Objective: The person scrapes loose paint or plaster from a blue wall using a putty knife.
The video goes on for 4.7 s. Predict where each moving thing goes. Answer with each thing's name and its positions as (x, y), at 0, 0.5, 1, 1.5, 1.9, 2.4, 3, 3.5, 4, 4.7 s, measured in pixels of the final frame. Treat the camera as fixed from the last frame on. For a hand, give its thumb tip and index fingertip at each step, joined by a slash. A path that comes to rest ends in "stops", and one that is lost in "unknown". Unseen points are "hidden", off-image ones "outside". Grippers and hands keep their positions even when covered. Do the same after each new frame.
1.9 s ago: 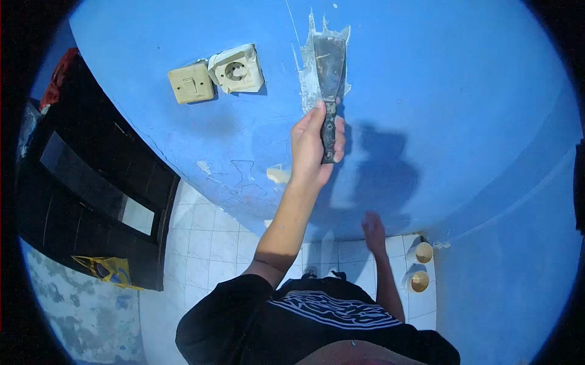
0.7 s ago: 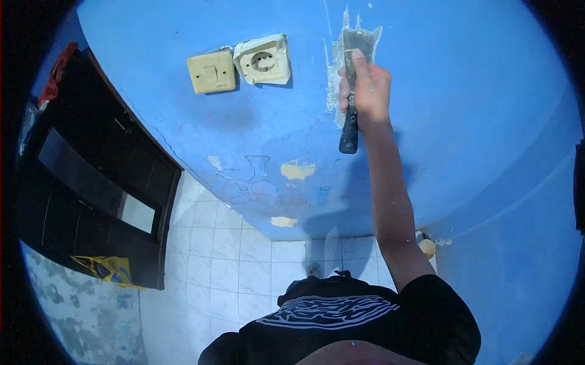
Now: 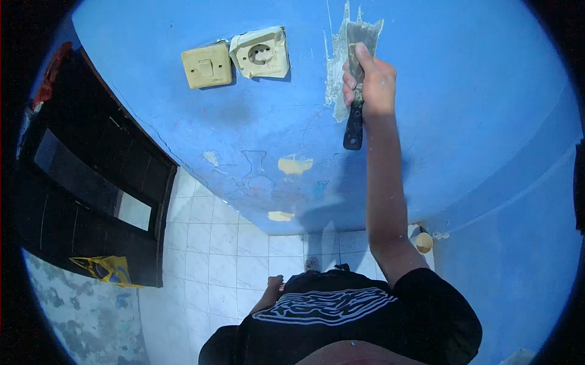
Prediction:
putty knife with black handle: (357, 86) (363, 91) (367, 88) (372, 85) (371, 89) (364, 79) (363, 84) stops
left hand: (283, 278)/(283, 280) (286, 282)/(284, 279) (286, 282)/(285, 280) (284, 284)/(282, 283) (284, 284)/(281, 282) (283, 284)/(281, 282) (287, 282)/(285, 280) (287, 285)/(284, 283) (285, 281)/(283, 279) (294, 243)/(294, 248)
right hand: (360, 46)/(347, 68) (365, 46)/(352, 69) (366, 43)/(355, 68) (365, 44)/(357, 69) (366, 43)/(359, 68) (365, 35)/(355, 64) (362, 40)/(353, 67) (368, 42)/(354, 67) (366, 42)/(354, 65) (365, 48)/(352, 71)

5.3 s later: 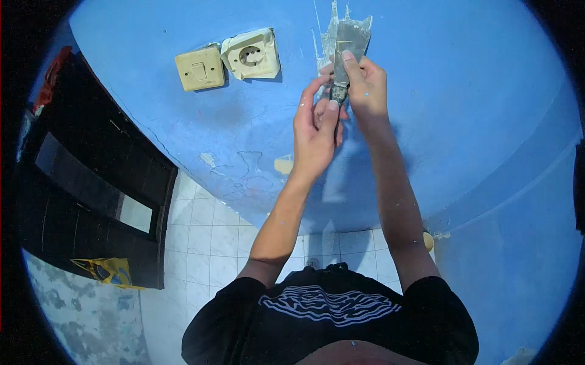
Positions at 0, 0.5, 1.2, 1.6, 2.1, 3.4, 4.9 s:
putty knife with black handle: (341, 82) (336, 82) (341, 82) (344, 67) (343, 79) (346, 69) (347, 64)
left hand: (337, 104)/(331, 79) (329, 100)/(331, 81) (333, 97)/(334, 80) (337, 88)/(338, 71) (337, 96)/(338, 81) (339, 89)/(339, 72) (341, 83)/(341, 68)
right hand: (349, 53)/(334, 64) (356, 58)/(347, 38) (347, 52)/(346, 35) (351, 41)/(349, 23) (350, 46)/(347, 31) (356, 41)/(346, 22) (356, 37)/(348, 18)

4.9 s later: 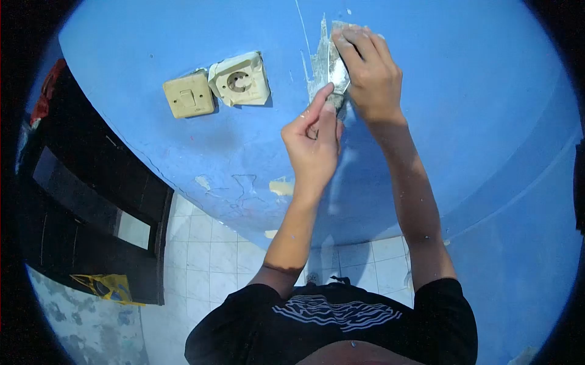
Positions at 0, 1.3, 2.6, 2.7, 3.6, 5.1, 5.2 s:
putty knife with black handle: (337, 89) (337, 82) (338, 79) (339, 88) (339, 90) (340, 87) (340, 77)
left hand: (332, 110)/(332, 93) (331, 99)/(329, 82) (333, 96)/(329, 77) (333, 101)/(328, 82) (335, 103)/(333, 86) (334, 98)/(334, 80) (334, 96)/(333, 78)
right hand: (347, 59)/(338, 39) (346, 48)/(341, 27) (349, 47)/(339, 25) (349, 49)/(339, 27) (347, 52)/(337, 30) (345, 45)/(336, 27) (344, 41)/(335, 20)

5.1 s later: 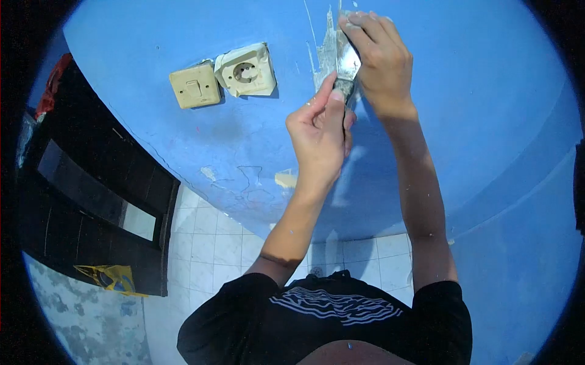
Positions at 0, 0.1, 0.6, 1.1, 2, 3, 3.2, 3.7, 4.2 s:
putty knife with black handle: (346, 78) (346, 68) (344, 71) (336, 68) (350, 68) (344, 117) (342, 102) (345, 87) (345, 92)
left hand: (340, 89)/(339, 71) (339, 86)/(339, 69) (334, 82)/(333, 66) (323, 82)/(329, 66) unknown
right hand: (351, 36)/(342, 18) (349, 32)/(340, 12) (353, 32)/(345, 16) (358, 32)/(341, 13) (353, 26)/(342, 9) (358, 88)/(343, 65) (361, 73)/(346, 50) (353, 59)/(346, 38) (350, 56)/(343, 36)

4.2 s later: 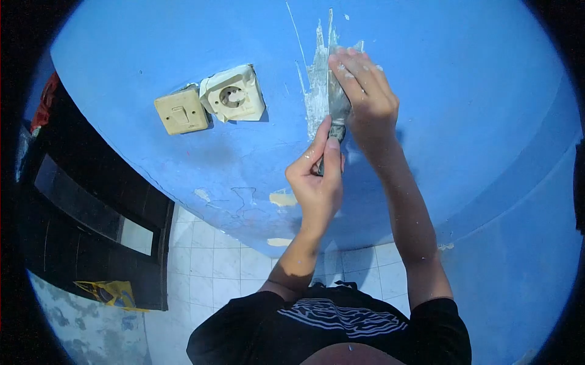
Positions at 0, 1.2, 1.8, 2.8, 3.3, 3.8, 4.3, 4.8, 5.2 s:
putty knife with black handle: (338, 116) (335, 115) (332, 117) (340, 102) (338, 94) (341, 101) (339, 109) (340, 103) (337, 107)
left hand: (334, 137)/(329, 115) (327, 132)/(325, 110) (326, 137)/(323, 115) (333, 128)/(330, 105) (331, 119)/(329, 96) (334, 127)/(334, 103) (333, 124)/(333, 103) stops
right hand: (343, 76)/(335, 55) (343, 72)/(333, 54) (342, 75)/(332, 54) (345, 64)/(336, 43) (344, 56)/(334, 36) (348, 67)/(337, 46) (351, 64)/(335, 42) (349, 56)/(332, 37) (348, 59)/(333, 41)

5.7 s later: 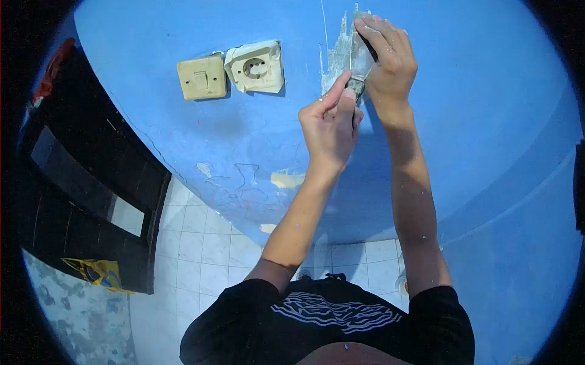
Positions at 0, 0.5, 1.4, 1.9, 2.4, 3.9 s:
putty knife with black handle: (358, 77) (348, 94) (351, 94) (346, 133) (352, 123) (347, 129)
left hand: (349, 90)/(350, 72) (340, 118)/(338, 98) (349, 118)/(338, 94) (343, 152)/(334, 127) (355, 141)/(343, 117) (350, 140)/(339, 118)
right hand: (364, 40)/(358, 21) (373, 250)/(375, 249) (377, 287)/(376, 281) (370, 290)/(366, 293) (372, 291)/(368, 298) (376, 293)/(372, 287)

